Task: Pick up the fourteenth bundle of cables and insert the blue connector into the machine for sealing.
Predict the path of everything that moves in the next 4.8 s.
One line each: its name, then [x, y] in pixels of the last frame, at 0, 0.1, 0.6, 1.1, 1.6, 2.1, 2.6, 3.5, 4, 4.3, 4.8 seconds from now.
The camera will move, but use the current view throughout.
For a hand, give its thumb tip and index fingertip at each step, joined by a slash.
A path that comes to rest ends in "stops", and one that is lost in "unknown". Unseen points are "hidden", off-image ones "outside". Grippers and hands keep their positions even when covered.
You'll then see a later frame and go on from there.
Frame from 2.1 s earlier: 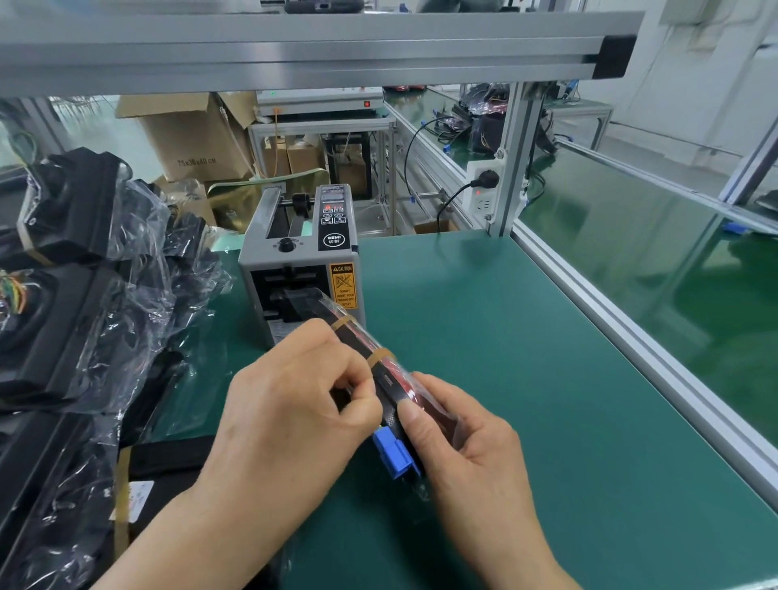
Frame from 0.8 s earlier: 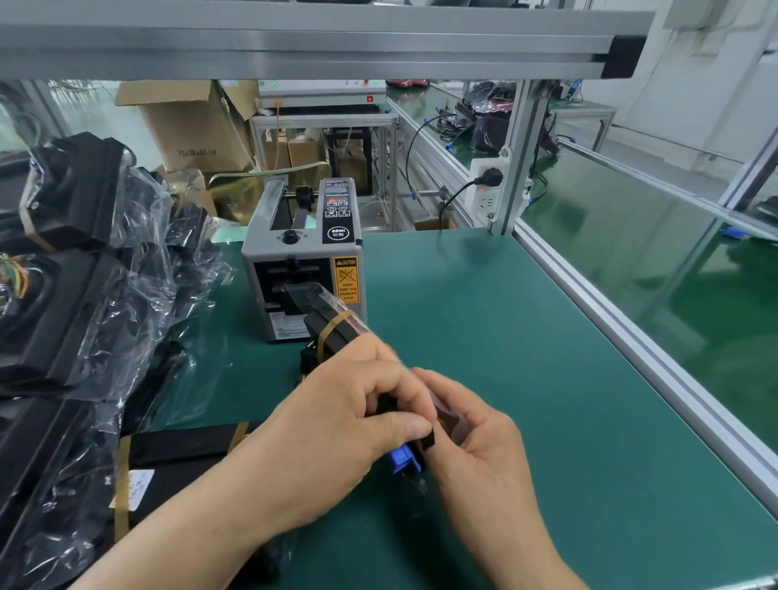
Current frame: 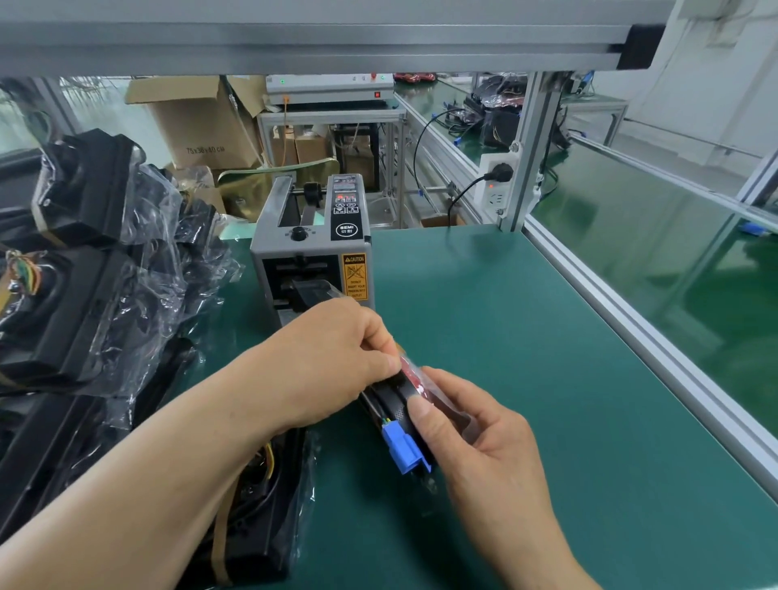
black lamp unit with cable and blue connector: [387, 399] [387, 399] [386, 400] [385, 397] [385, 376] [375, 372] [396, 386] [422, 393] [418, 356] [415, 355] [404, 357]
left hand: [399, 357]/[395, 373] [397, 354]/[393, 372] [401, 362]/[390, 377] [405, 359]/[387, 342] [357, 324]/[362, 323] [351, 321]/[330, 307] [349, 309]/[343, 294] [349, 288]/[344, 286] [295, 276]/[301, 280] [300, 268]/[305, 274] [301, 282]/[303, 288]
right hand: [410, 408]/[401, 378] [407, 408]/[403, 380] [409, 407]/[402, 381] [410, 423]/[406, 380] [413, 402]/[412, 366] [391, 362]/[387, 386] [356, 369]/[358, 329] [381, 372]/[395, 334] [390, 354]/[404, 325] [387, 356]/[400, 322] [376, 357]/[391, 324]

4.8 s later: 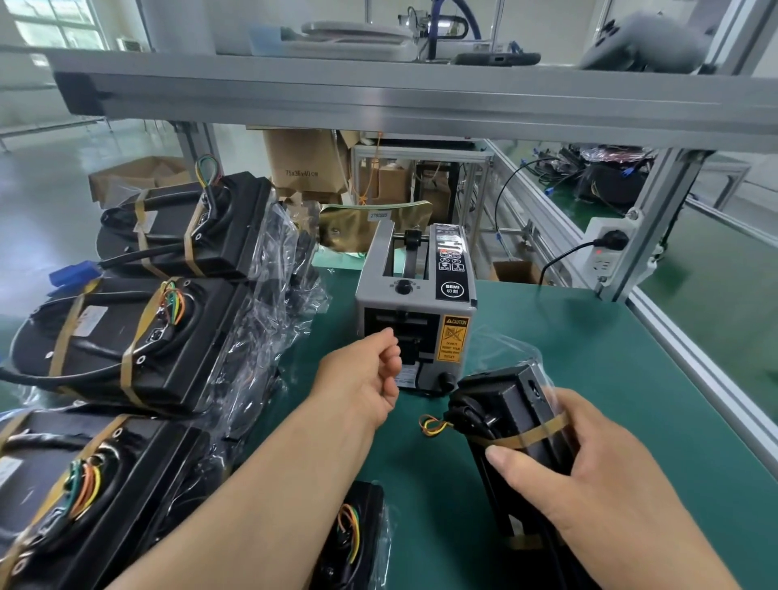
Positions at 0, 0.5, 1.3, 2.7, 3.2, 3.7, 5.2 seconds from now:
black lamp unit with cable and blue connector: [520, 462] [532, 468] [541, 494] [503, 475] [498, 477] [500, 484] [506, 481]
small piece of black tape: hidden hidden [406, 350] [481, 399] [489, 410] [491, 414] [484, 417]
left hand: [395, 334]/[398, 343] [393, 335]/[393, 337] [392, 344]/[391, 349] [475, 398]/[478, 424] [487, 397]/[486, 396] [497, 399]/[485, 407] [459, 413]/[454, 442]
right hand: [485, 452]/[507, 417] [492, 454]/[514, 413] [497, 452]/[519, 422] [580, 415]/[493, 403] [597, 423]/[501, 388] [559, 402]/[468, 353] [575, 432]/[487, 429]

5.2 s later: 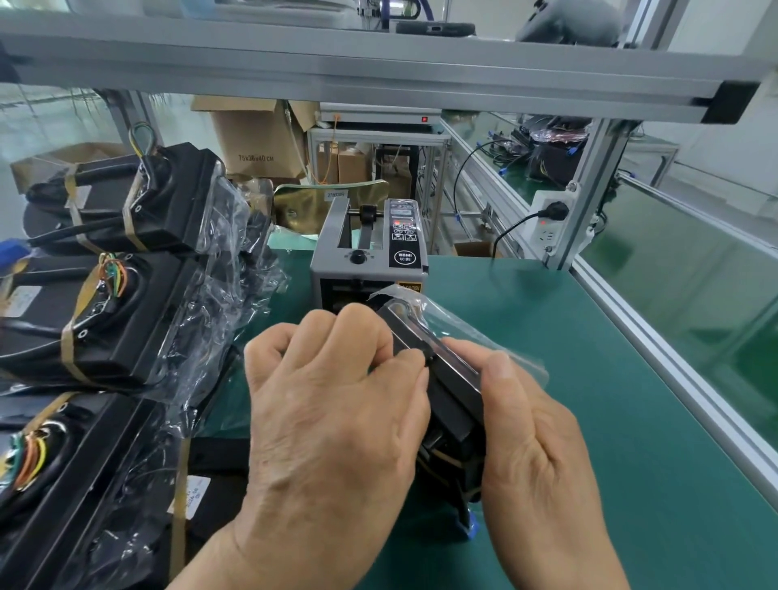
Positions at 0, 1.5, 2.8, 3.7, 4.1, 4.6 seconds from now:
black lamp unit with cable and blue connector: [445, 408] [436, 412] [449, 405] [477, 420] [496, 439] [469, 437]
left hand: [404, 355]/[401, 382] [436, 355]/[417, 360] [404, 308]/[375, 312] [526, 457]/[503, 387] [514, 472]/[507, 383] [351, 308]/[354, 317]
right hand: [501, 357]/[426, 361] [496, 368]/[425, 336] [435, 369]/[428, 328] [538, 405]/[536, 376] [559, 440]/[539, 405] [549, 465]/[532, 408]

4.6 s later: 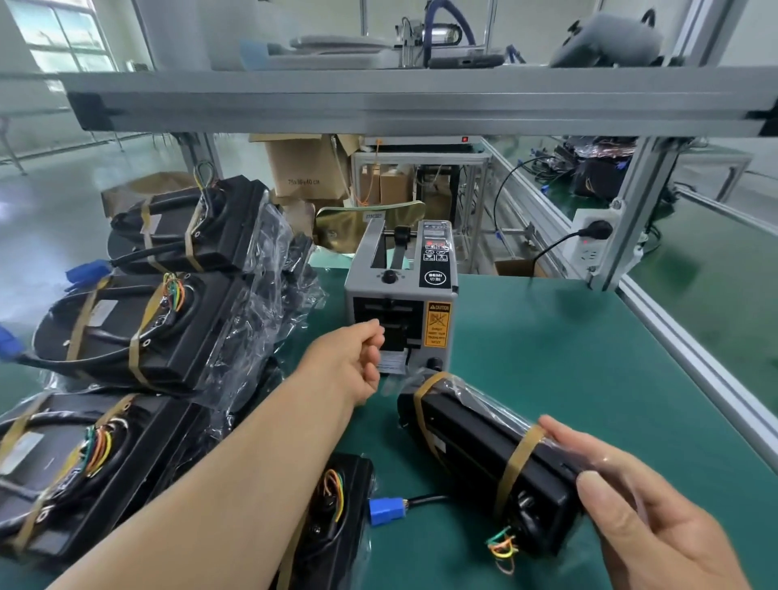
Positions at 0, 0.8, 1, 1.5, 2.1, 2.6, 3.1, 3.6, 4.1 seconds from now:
black lamp unit with cable and blue connector: [492, 460] [498, 471] [503, 484] [496, 485] [500, 487] [504, 484] [510, 466] [492, 465] [490, 456]
small piece of black tape: [391, 336] [477, 369] [546, 480] [556, 513] [565, 516] hidden hidden hidden hidden
left hand: [382, 325]/[385, 334] [470, 368]/[459, 388] [546, 479]/[541, 498] [550, 497]/[554, 500] [563, 495]/[541, 507] [526, 460]/[510, 474] [526, 470]/[519, 452] [448, 395]/[448, 378] [444, 399]/[447, 378]
right hand: [577, 497]/[559, 434] [563, 494]/[541, 441] [560, 472]/[539, 451] [577, 470]/[540, 451] [575, 473]/[538, 455] [580, 471]/[541, 453] [547, 471]/[551, 431] [443, 418]/[461, 385] [444, 371]/[449, 375]

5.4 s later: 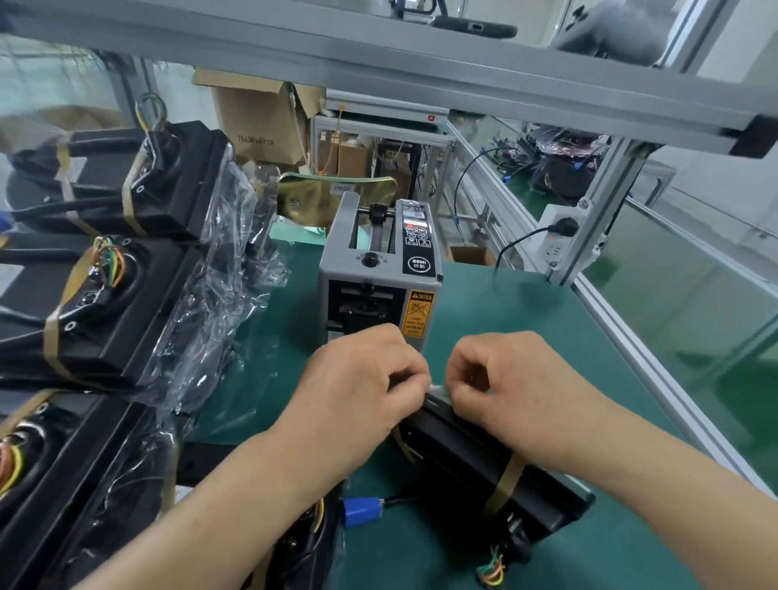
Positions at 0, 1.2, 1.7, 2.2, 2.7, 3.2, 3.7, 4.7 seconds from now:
black lamp unit with cable and blue connector: [486, 468] [479, 461] [478, 463] [475, 464] [470, 467] [472, 469] stops
small piece of black tape: hidden [366, 323] [373, 313] [368, 325] [432, 377] [437, 391] [444, 398] hidden
left hand: [427, 376]/[430, 392] [348, 302]/[350, 308] [372, 302]/[373, 306] [360, 318]/[358, 321] [430, 371]/[430, 388] [434, 385]/[433, 404] [443, 385]/[433, 393] [430, 395]/[414, 380]
right hand: [448, 386]/[454, 393] [454, 362]/[464, 385] [451, 362]/[462, 387] stops

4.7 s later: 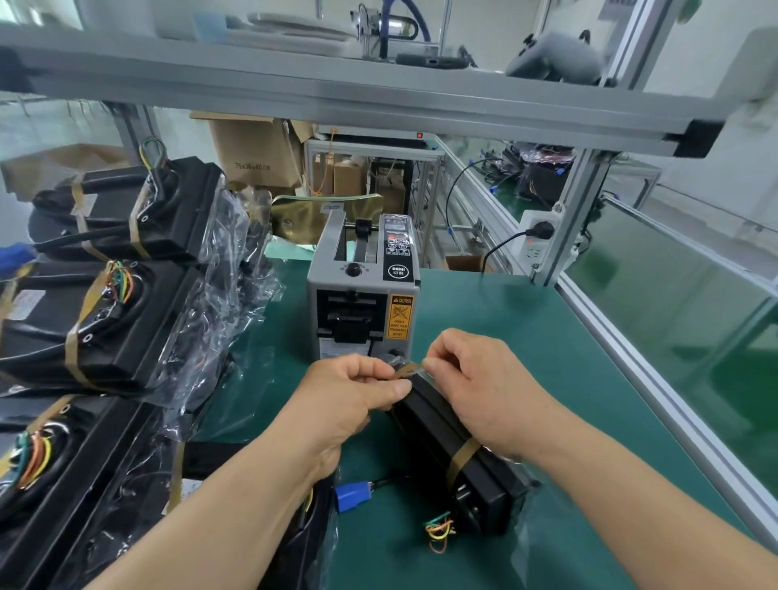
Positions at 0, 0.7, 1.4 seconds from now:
black lamp unit with cable and blue connector: [452, 453] [444, 440] [508, 444]
left hand: [411, 387]/[395, 374] [401, 399]/[405, 386] [473, 391]/[461, 402]
right hand: [424, 357]/[432, 376] [413, 364]/[430, 379] [480, 389]/[469, 394]

